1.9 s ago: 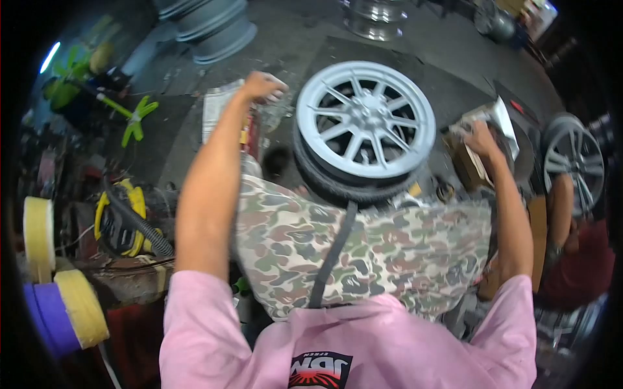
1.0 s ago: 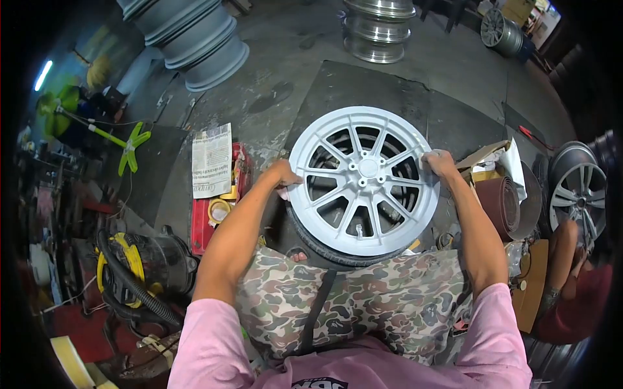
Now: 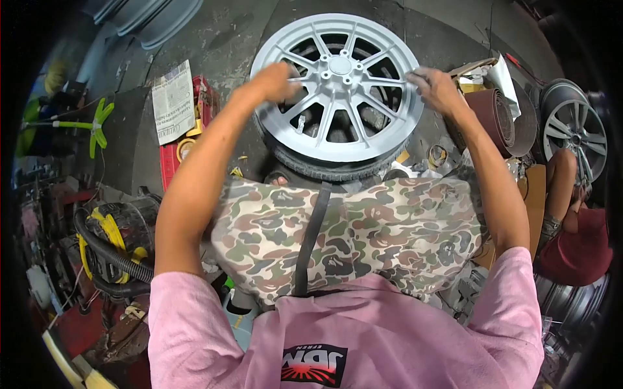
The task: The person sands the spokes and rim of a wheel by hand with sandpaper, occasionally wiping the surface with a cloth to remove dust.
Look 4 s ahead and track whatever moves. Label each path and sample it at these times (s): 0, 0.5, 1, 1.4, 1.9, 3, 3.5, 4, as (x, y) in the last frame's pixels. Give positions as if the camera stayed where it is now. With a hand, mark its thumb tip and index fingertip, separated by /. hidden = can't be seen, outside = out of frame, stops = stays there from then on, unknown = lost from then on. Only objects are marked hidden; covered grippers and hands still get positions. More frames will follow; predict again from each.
light gray alloy wheel: (337, 88) (324, 87) (315, 88) (306, 90) (295, 92) (281, 96) stops
folded piece of sandpaper: (412, 80) (369, 140) (364, 136) (348, 130) (342, 96) (338, 128) (328, 136) (329, 132)
left hand: (297, 86)/(293, 80) (295, 147)/(304, 132) (285, 133)/(284, 130) (296, 115)/(288, 111) (285, 99)/(279, 94) (272, 101)/(267, 98) (282, 100)/(278, 96) (277, 101)/(272, 99)
right hand: (412, 79)/(409, 75) (371, 150)/(366, 140) (361, 141)/(365, 136) (342, 134)/(352, 137) (338, 104)/(341, 100) (351, 130)/(343, 127) (322, 139)/(330, 138) (324, 135)/(331, 140)

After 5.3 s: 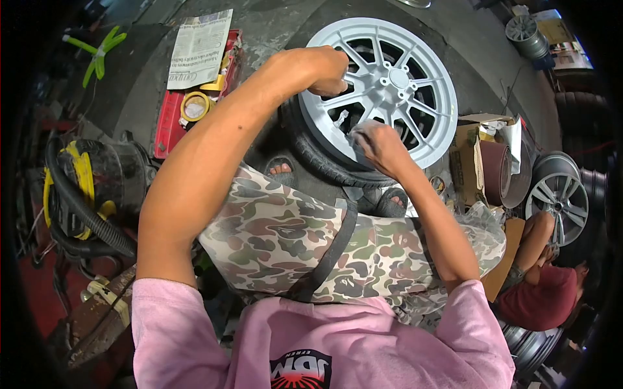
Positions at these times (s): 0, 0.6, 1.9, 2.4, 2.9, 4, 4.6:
folded piece of sandpaper: (358, 135) (396, 134) (383, 121) (388, 116) (390, 126) (383, 113) (367, 138)
left hand: (340, 86)/(329, 81) (342, 83)/(332, 76) (348, 81)/(341, 75) (347, 81)/(340, 75) (347, 80)/(342, 71) (352, 82)/(346, 77) (357, 84)/(352, 77)
right hand: (358, 138)/(360, 136) (393, 133)/(391, 129) (381, 132)/(382, 123) (381, 127)/(386, 119) (382, 134)/(387, 128) (379, 126)/(382, 118) (370, 150)/(364, 142)

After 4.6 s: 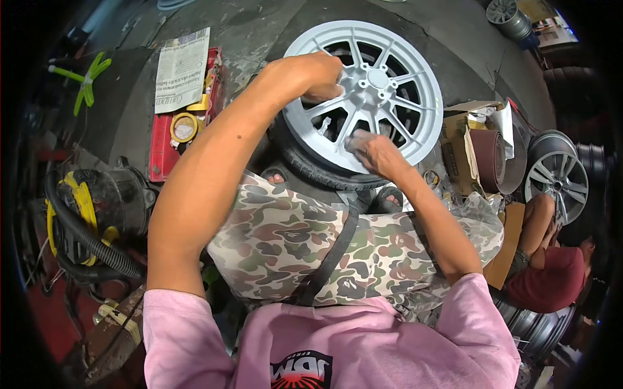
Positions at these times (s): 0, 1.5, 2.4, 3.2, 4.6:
folded piece of sandpaper: (354, 142) (376, 130) (376, 126) (374, 158) (371, 151)
left hand: (336, 90)/(331, 84) (326, 88)/(318, 84) (320, 90)/(313, 85) (318, 90)/(312, 84) (336, 92)/(328, 86)
right hand: (358, 153)/(351, 146) (385, 138)/(372, 123) (384, 132)/(381, 125) (380, 163)/(376, 158) (364, 155)/(371, 159)

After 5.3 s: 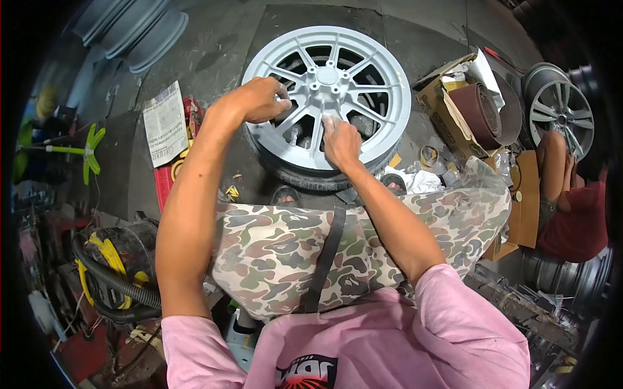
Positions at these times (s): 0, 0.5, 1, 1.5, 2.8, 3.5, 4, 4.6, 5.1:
folded piece of sandpaper: (328, 121) (358, 144) (359, 146) (352, 141) (343, 140) (327, 148) (323, 150) (332, 154) (350, 146)
left hand: (288, 105)/(284, 102) (300, 131)/(289, 121) (320, 152)/(307, 142) (317, 159)/(308, 151) (307, 161)/(305, 154) (305, 167)/(300, 152) (305, 166)/(302, 151) (299, 162)/(302, 159) (301, 162)/(302, 160)
right hand: (327, 119)/(331, 130) (360, 147)/(361, 150) (360, 151)/(360, 149) (353, 144)/(358, 146) (342, 149)/(346, 144) (333, 158)/(327, 149) (326, 158)/(323, 152) (336, 169)/(326, 157) (351, 156)/(351, 153)

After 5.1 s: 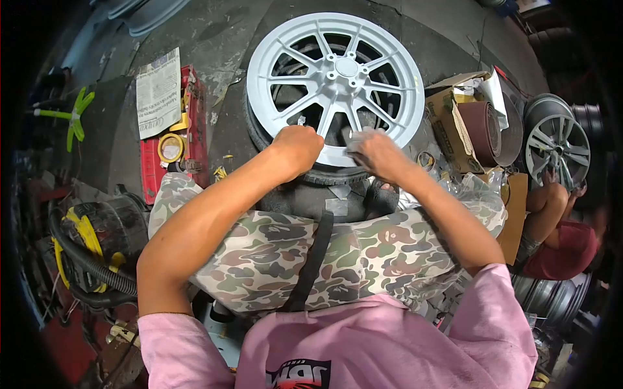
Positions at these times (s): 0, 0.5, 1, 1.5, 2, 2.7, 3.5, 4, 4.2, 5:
light gray alloy wheel: (336, 88) (341, 88) (347, 88) (357, 89) (397, 105) stops
folded piece of sandpaper: (354, 146) (408, 105) (449, 114) (477, 100) (480, 66) (360, 119) (348, 114) (352, 112) (360, 101) hidden
left hand: (301, 155)/(302, 153) (302, 155)/(306, 151) (355, 174)/(353, 160) (347, 170)/(343, 162) (472, 59)/(470, 71) (351, 133)/(358, 128) (332, 123)/(350, 115) (344, 114)/(352, 111) (350, 98)/(362, 101) (366, 94)/(386, 90)
right hand: (354, 157)/(355, 153) (413, 103)/(411, 105) (451, 119)/(448, 114) (481, 105)/(474, 99) (489, 70)/(468, 70) (469, 85)/(464, 86) (444, 100)/(447, 94) (442, 104)/(442, 96) (447, 109)/(449, 99) (439, 124)/(432, 105)

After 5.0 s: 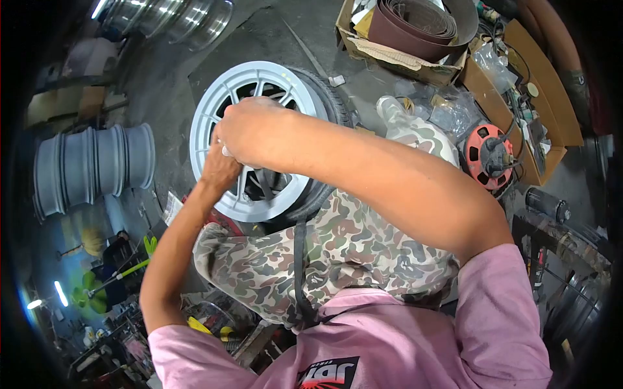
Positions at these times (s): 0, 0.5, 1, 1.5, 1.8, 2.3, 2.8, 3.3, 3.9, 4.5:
folded piece of sandpaper: hidden hidden hidden (282, 162) (270, 153) (283, 175) (291, 184) (291, 175) (285, 171) (283, 167)
left hand: (244, 150)/(253, 130) (237, 152)/(244, 141) (236, 156)/(246, 146) (282, 184)/(285, 179) (280, 159)/(281, 157) (288, 179)/(289, 174) (301, 185)/(300, 184) (300, 175)/(297, 171) (290, 182)/(291, 167) (283, 173)/(283, 168)
right hand: (247, 152)/(240, 141) (257, 157)/(245, 144) (260, 145)/(249, 132) (261, 126)/(259, 121) (259, 132)/(265, 118) (256, 137)/(266, 124) (255, 149)/(261, 137) (251, 158)/(258, 145) (262, 154)/(265, 144) (265, 153)/(264, 145)

